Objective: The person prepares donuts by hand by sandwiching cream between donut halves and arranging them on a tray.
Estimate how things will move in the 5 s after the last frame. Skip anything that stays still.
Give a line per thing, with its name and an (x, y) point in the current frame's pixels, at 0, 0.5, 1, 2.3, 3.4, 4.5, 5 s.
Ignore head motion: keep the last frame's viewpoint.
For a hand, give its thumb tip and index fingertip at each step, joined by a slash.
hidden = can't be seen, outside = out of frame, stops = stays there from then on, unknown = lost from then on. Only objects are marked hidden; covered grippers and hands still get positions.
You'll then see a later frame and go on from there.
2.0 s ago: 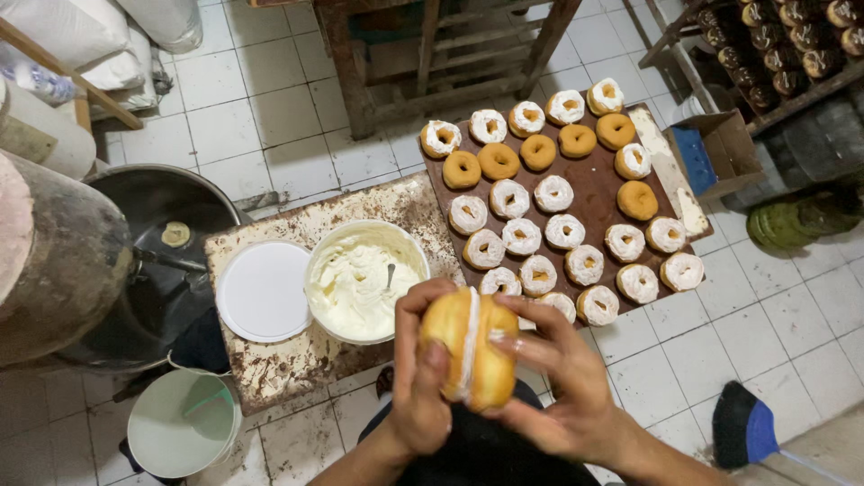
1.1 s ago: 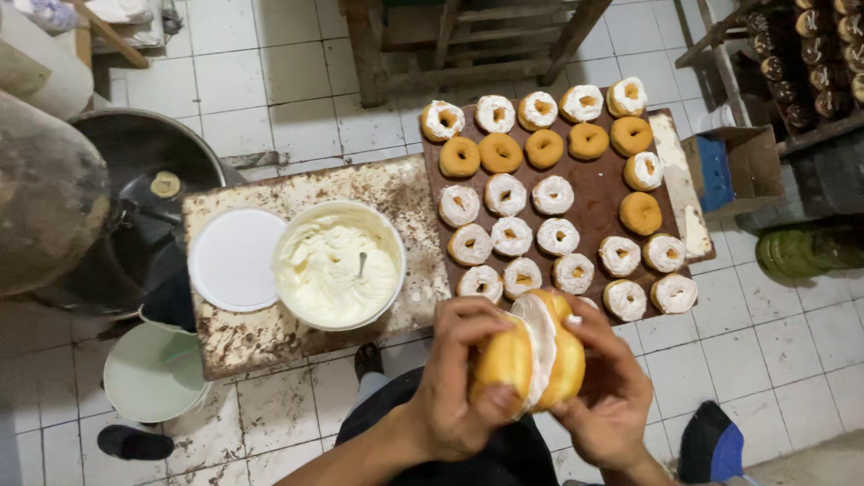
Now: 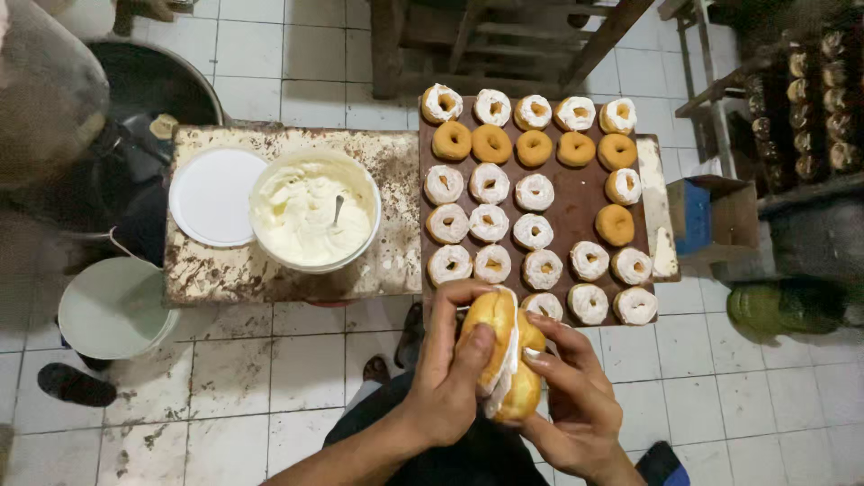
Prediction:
cream-topped ring donut: (489, 337) outside (538, 393) (492, 320) (585, 195) (565, 191) (565, 191)
cream-topped ring donut: (518, 373) (503, 484) (623, 390) (575, 228) (564, 229) stops
thickly frosted ring donut: (622, 186) (622, 186) (622, 186) (622, 186) (622, 186) (621, 200) (515, 245)
golden ring donut: (614, 224) (614, 224) (614, 224) (614, 224) (614, 224) (622, 235) (620, 257)
left hand: (483, 333)/(485, 299) outside (556, 410)/(545, 359) (473, 277)/(492, 276) (608, 168)/(587, 173) (607, 169)/(633, 176) (491, 219)/(524, 211)
right hand: (511, 415)/(531, 359) outside/(518, 453) (682, 425)/(625, 347) (576, 212)/(568, 219) (669, 277)/(661, 270) (649, 214)/(647, 205) (639, 245)/(627, 227)

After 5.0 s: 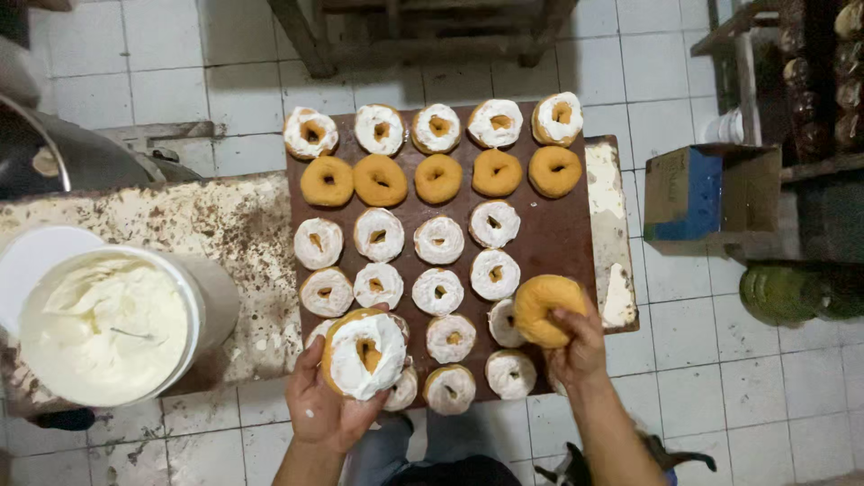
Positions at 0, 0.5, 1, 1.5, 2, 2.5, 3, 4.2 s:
thickly frosted ring donut: (365, 354) outside outside outside outside outside outside outside
golden ring donut: (549, 311) outside outside outside outside outside outside outside
left hand: (315, 339)/(374, 309) outside outside outside outside outside outside outside
right hand: (557, 312)/(552, 279) outside outside outside outside outside outside outside

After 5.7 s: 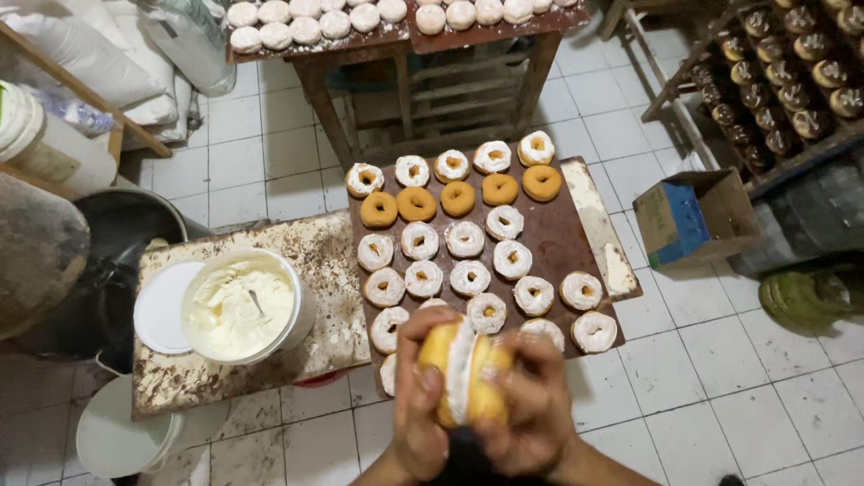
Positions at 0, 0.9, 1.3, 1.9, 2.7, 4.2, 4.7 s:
thickly frosted ring donut: (443, 370) outside (567, 403) (614, 304) (543, 340) (466, 335) (490, 325)
golden ring donut: (486, 377) outside (613, 379) (619, 264) (570, 258) (560, 269) (542, 269)
left hand: (437, 375)/(453, 322) outside/(428, 475) (572, 415)/(557, 356) (627, 297)/(608, 245) (519, 311)/(526, 279) (442, 291)/(462, 283) (471, 283)/(484, 279)
right hand: (477, 411)/(493, 366) outside (631, 424)/(637, 375) (669, 244)/(632, 238) (572, 271)/(591, 241) (566, 230)/(547, 246) (550, 236)/(545, 242)

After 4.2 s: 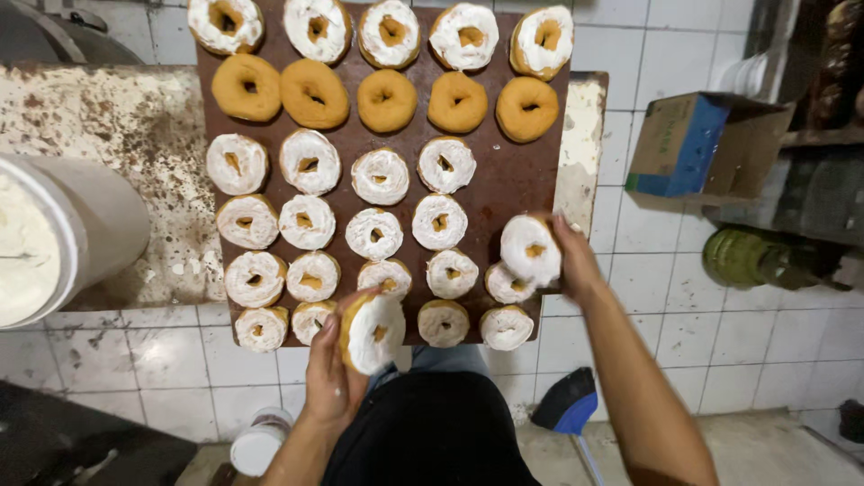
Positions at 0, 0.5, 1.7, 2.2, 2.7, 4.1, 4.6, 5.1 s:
thickly frosted ring donut: (373, 332) (412, 313) (525, 180) stops
golden ring donut: (531, 250) (509, 234) (515, 240) stops
thickly frosted ring donut: (225, 20) (225, 20) (225, 20) (197, 13) (244, 34) outside outside outside
golden ring donut: (247, 88) (247, 88) (247, 88) (247, 88) (247, 88) (345, 408) outside outside
left hand: (332, 315)/(373, 290) (386, 293)/(414, 274) (218, 140)/(216, 127) outside (248, 29)/(265, 30) outside outside outside
right hand: (559, 211)/(525, 217) (536, 204)/(528, 203) (553, 184)/(557, 178) unknown

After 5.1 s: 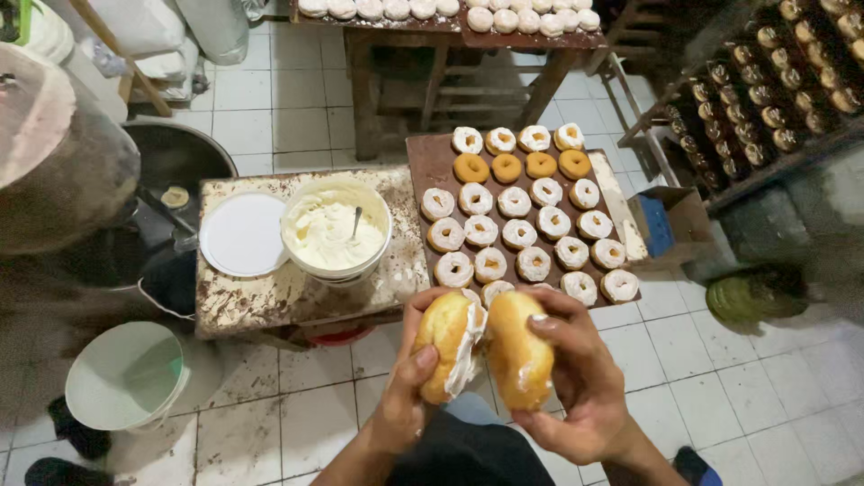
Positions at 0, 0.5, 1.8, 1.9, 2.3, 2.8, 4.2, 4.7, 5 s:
thickly frosted ring donut: (450, 344) (447, 357) (611, 186) (602, 186) (545, 206) (471, 222) (608, 202) (470, 260) (455, 270)
golden ring donut: (518, 348) (487, 363) (655, 210) (626, 213) (576, 203) (510, 231) (624, 204) (507, 280) (484, 306)
left hand: (431, 352)/(453, 296) (440, 364)/(455, 313) (585, 208)/(563, 185) (578, 214)/(562, 190) (521, 227)/(516, 199) (451, 242)/(470, 223) (581, 225)/(575, 207) (467, 285)/(477, 252) (454, 291)/(467, 258)
right hand: (524, 410)/(537, 320) (498, 423)/(503, 346) (643, 259)/(683, 190) (613, 261)/(642, 191) (553, 255)/(590, 187) (480, 279)/(517, 226) (603, 243)/(630, 198) (492, 319)/(519, 271) (470, 347)/(499, 301)

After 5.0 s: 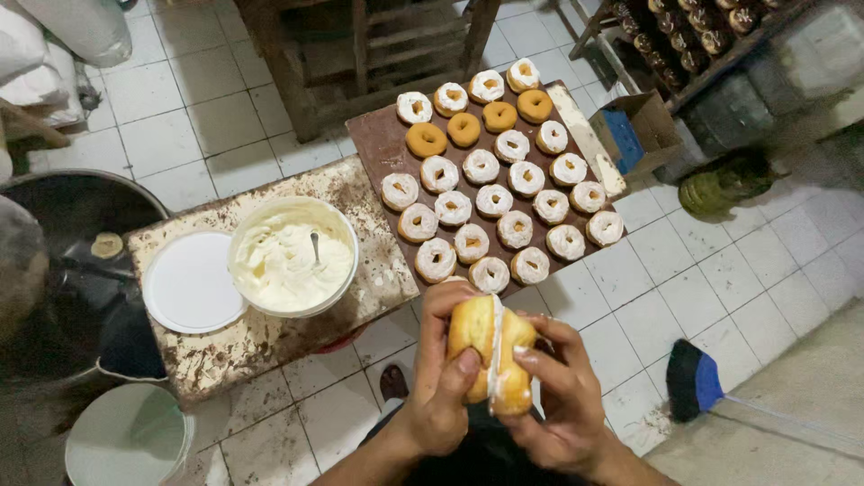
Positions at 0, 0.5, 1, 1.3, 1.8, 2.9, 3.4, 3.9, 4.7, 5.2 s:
thickly frosted ring donut: (474, 346) (532, 281) (644, 233) (654, 215) (567, 272) (495, 288) (553, 182) (560, 162) (398, 142) (295, 149)
golden ring donut: (512, 360) (570, 318) (672, 212) (680, 194) (594, 249) (532, 250) (600, 167) (578, 122) (442, 175) (378, 156)
left hand: (475, 358)/(477, 304) (541, 297)/(531, 251) (650, 234)/(622, 204) (661, 215)/(631, 188) (572, 277)/(555, 233) (508, 309)/(487, 251) (566, 189)/(540, 154) (560, 158)/(547, 144) (401, 150)/(389, 121) (265, 127)/(295, 137)
right hand: (507, 405)/(527, 350) (572, 351)/(592, 299) (675, 257)/(678, 206) (687, 238)/(686, 189) (584, 298)/(594, 243) (554, 289)/(548, 240) (641, 177)/(609, 148) (574, 159)/(592, 119) (447, 175)/(447, 164) (376, 120)/(378, 143)

